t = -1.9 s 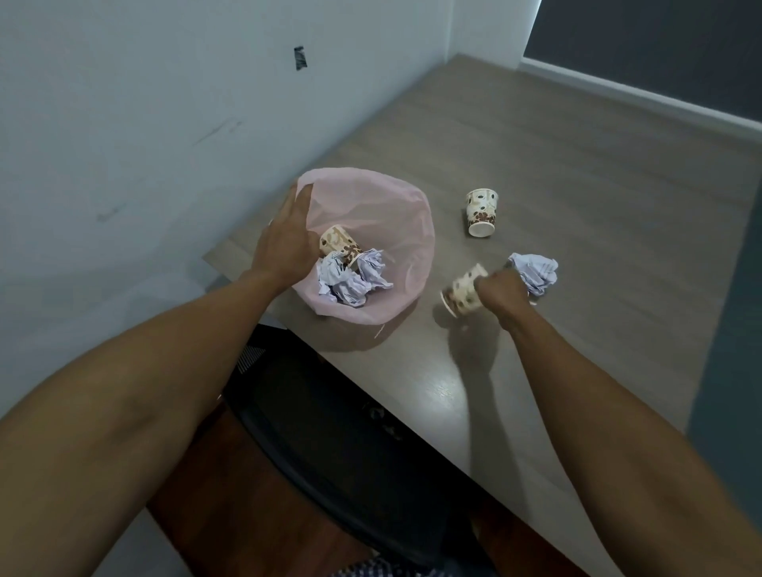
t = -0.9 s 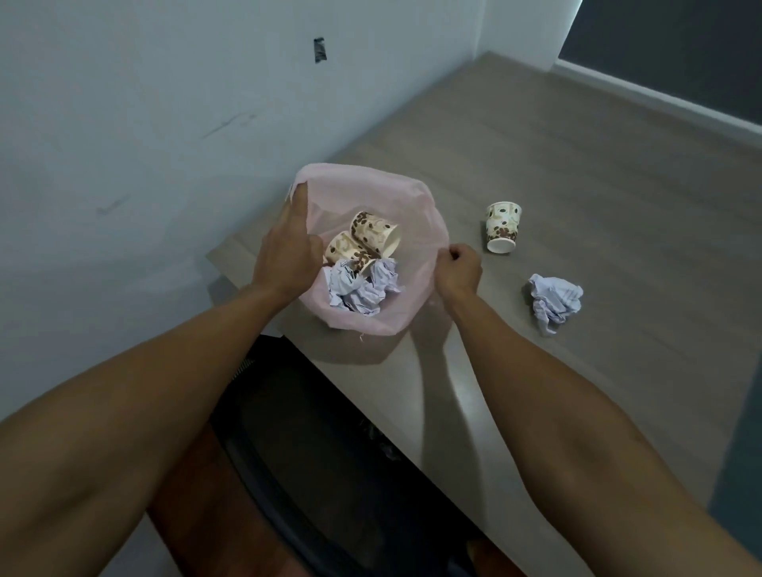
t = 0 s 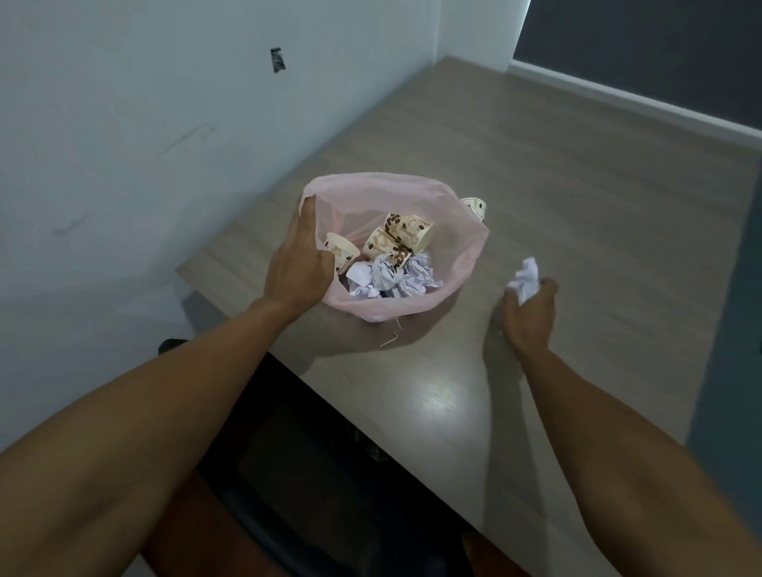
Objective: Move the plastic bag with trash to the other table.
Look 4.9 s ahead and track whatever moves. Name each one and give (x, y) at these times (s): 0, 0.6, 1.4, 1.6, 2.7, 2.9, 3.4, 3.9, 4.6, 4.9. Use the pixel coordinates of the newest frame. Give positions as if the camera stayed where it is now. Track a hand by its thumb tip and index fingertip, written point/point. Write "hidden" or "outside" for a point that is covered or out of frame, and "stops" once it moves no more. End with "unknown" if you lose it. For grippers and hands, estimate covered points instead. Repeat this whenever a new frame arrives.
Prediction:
pink plastic bag: (391, 245) (391, 244) (393, 251) (382, 252) (460, 236) (523, 252) (539, 327) (545, 331) stops
patterned paper cup: (474, 208) (473, 207) (489, 177) (428, 195) (479, 230) (556, 247) (614, 340) (624, 356) stops
black mesh office chair: (321, 482) (321, 482) (321, 482) (321, 482) (321, 482) (321, 482) (321, 482) (321, 482) (337, 483) (315, 485)
left hand: (319, 257)/(310, 193) (324, 239)/(321, 194) (334, 247)/(325, 191) (334, 240)/(324, 182) (381, 236)/(372, 166) (443, 248)/(444, 172) (466, 336)/(492, 248) (471, 356)/(470, 324) (253, 451)/(224, 410) (214, 449)/(177, 408)
right hand: (513, 287)/(532, 288) (489, 211)/(491, 207) (465, 194)/(499, 185) (412, 230)/(448, 204) (565, 232)/(554, 251) (657, 266)/(634, 285) (667, 417)/(656, 429) (646, 428)/(663, 415) outside/(435, 501) (432, 568)/(410, 547)

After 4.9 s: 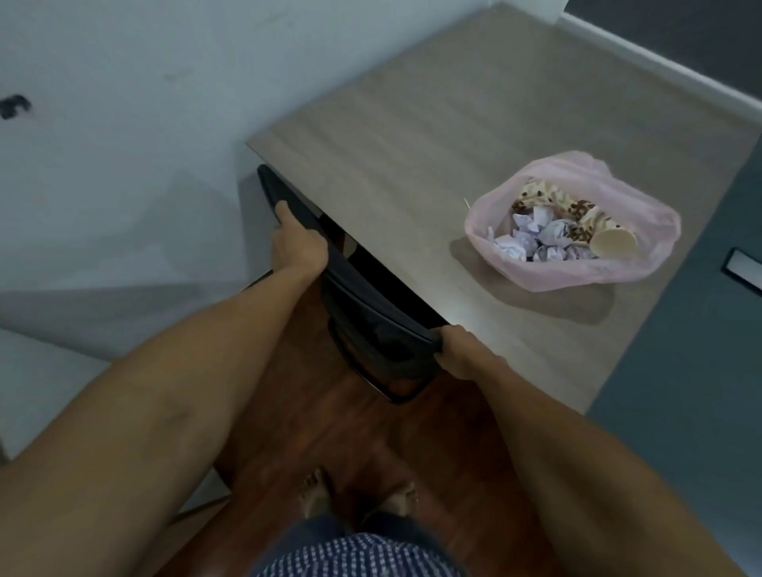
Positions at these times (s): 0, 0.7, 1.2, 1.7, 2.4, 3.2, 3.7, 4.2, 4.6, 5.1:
black mesh office chair: (357, 303) (286, 270) (248, 256) (250, 263) (258, 263) stops
small crumpled paper ball: hidden (242, 306) (242, 306) (242, 306) (256, 308) (268, 310) (264, 275) (353, 214) (502, 210) (548, 222)
small crumpled paper ball: hidden (266, 291) (266, 291) (266, 291) (266, 291) (275, 300) (305, 268) (437, 231) (582, 232) (595, 226)
left hand: (305, 232)/(280, 201) (193, 178)/(202, 164) (166, 149)/(173, 130) (166, 186)/(170, 164) (248, 288)/(234, 275) (272, 319)/(262, 306) (266, 290)/(258, 269) (359, 229)/(355, 211) (491, 228)/(485, 203) (549, 235)/(543, 205)
right hand: (443, 354)/(427, 346) (275, 350)/(284, 345) (184, 332)/(205, 325) (234, 332)/(247, 329) (303, 289)/(309, 277) (278, 301)/(277, 298) (311, 268)/(307, 262) (442, 231)/(449, 231) (584, 240)/(593, 234) (593, 232)/(617, 227)

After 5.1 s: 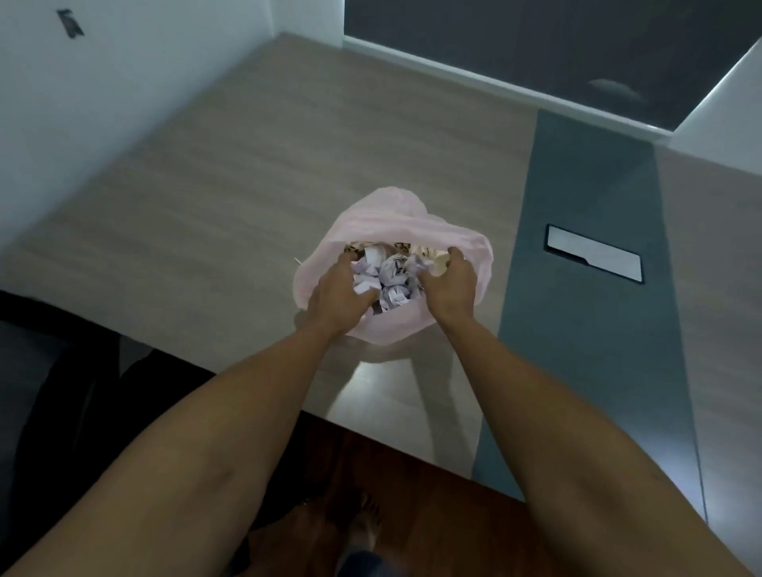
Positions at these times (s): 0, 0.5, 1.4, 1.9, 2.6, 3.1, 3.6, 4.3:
black mesh office chair: (83, 404) (83, 404) (83, 404) (73, 416) (100, 420) (206, 428) (226, 424) (248, 400)
left hand: (376, 291)/(361, 259) (298, 266)/(294, 261) outside outside outside outside outside (38, 385)/(5, 358)
right hand: (418, 270)/(438, 256) (370, 266)/(380, 279) outside/(18, 464) outside outside (186, 551)/(196, 532) (197, 540)/(229, 538) (258, 475)/(295, 471)

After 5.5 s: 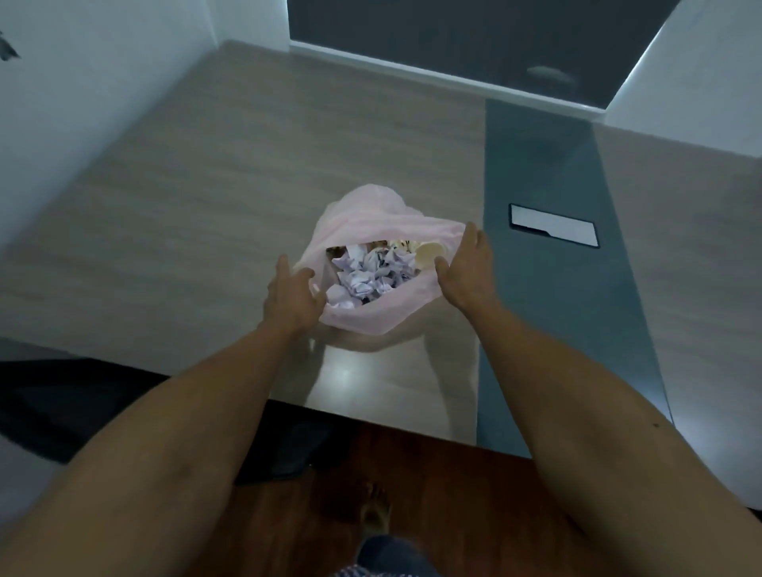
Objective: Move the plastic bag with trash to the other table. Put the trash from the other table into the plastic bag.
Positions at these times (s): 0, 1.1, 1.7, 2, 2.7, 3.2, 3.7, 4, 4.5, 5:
pink plastic bag: (379, 262) (227, 196) outside hidden hidden hidden hidden hidden hidden hidden
patterned paper cup: (427, 255) (292, 190) hidden hidden hidden hidden hidden hidden hidden hidden
left hand: (321, 293)/(310, 277) (111, 238)/(64, 161) unknown
right hand: (442, 259)/(473, 227) (302, 84)/(301, 124) unknown

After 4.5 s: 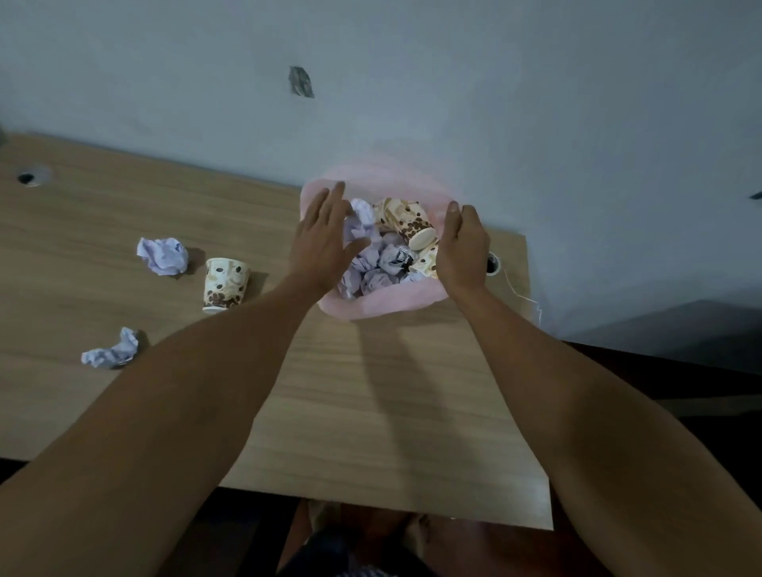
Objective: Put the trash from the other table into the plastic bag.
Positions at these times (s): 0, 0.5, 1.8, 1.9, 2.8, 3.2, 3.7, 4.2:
pink plastic bag: (381, 244) (369, 240) (376, 238) (376, 238) (261, 224) (261, 225) (254, 223) (247, 222)
patterned paper cup: (225, 284) (225, 284) (225, 284) (225, 284) (255, 213) (265, 225) (275, 236) (268, 233)
crumpled white paper ball: (163, 255) (163, 255) (163, 255) (163, 255) (163, 255) (165, 253) (147, 248) (225, 199)
left hand: (370, 240)/(347, 212) (262, 280)/(239, 254) (301, 253)/(309, 242) (310, 250)/(308, 232) (187, 262)/(174, 215) (172, 268)/(135, 245) (160, 256)/(133, 240) (227, 222)/(199, 198)
right hand: (459, 208)/(452, 231) (446, 203)/(441, 225) (464, 197)/(456, 217) (464, 197)/(456, 216) (338, 173)/(340, 190) (338, 167)/(344, 180) (326, 166)/(330, 181) (310, 156)/(317, 171)

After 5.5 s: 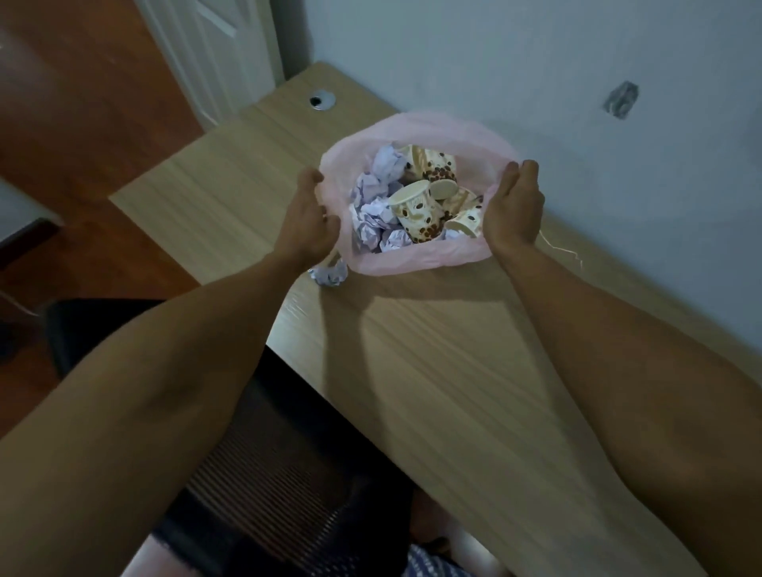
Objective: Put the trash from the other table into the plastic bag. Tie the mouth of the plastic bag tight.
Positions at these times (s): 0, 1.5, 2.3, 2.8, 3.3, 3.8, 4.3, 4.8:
pink plastic bag: (414, 196) (427, 203) (567, 257) (668, 286) (669, 289) (694, 226) (661, 269) (601, 318)
left hand: (330, 221)/(322, 184) (341, 200)/(328, 173) (426, 118)/(446, 108) (563, 124)/(575, 106) (543, 89)/(564, 92) (584, 52)/(584, 28) (577, 80)/(548, 104) (659, 269)/(685, 196)
right hand: (518, 166)/(513, 179) (540, 167)/(532, 182) outside outside outside outside outside outside

